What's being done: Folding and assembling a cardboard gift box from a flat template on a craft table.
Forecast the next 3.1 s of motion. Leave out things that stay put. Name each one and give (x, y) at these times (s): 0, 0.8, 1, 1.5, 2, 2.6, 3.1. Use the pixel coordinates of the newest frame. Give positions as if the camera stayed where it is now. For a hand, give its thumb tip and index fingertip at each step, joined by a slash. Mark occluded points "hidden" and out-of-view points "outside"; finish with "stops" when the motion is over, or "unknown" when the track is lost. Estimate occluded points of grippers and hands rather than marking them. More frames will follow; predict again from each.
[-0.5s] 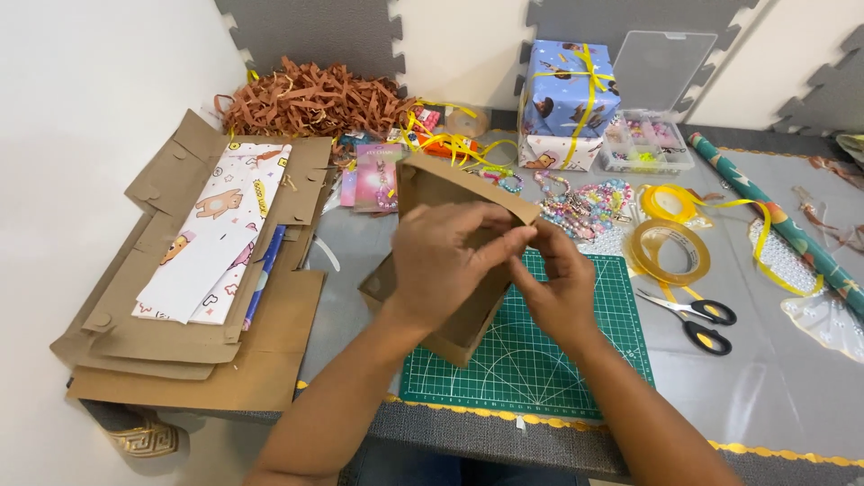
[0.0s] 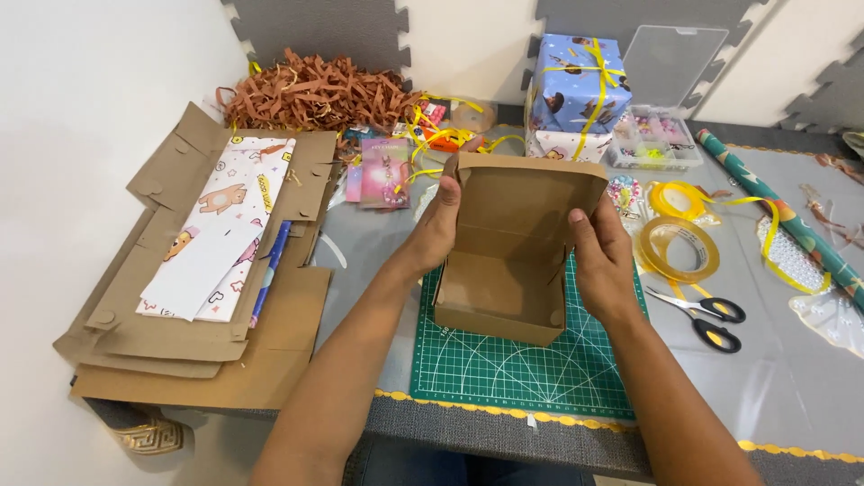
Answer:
brown cardboard box with hinged lid: (510, 250) (508, 260) (510, 263) (502, 258) (502, 254) (492, 237) (516, 242)
left hand: (447, 169)/(473, 133) (465, 189)/(480, 152) (454, 189)/(493, 172) (458, 193)/(490, 153) (463, 187)/(454, 120) (448, 182)/(456, 153) (470, 235)/(486, 190)
right hand: (577, 214)/(585, 174) (595, 203)/(614, 161) (590, 204)/(574, 181) (602, 211)/(612, 154) (595, 216)/(597, 165) (541, 227)/(548, 234) (559, 246)/(573, 251)

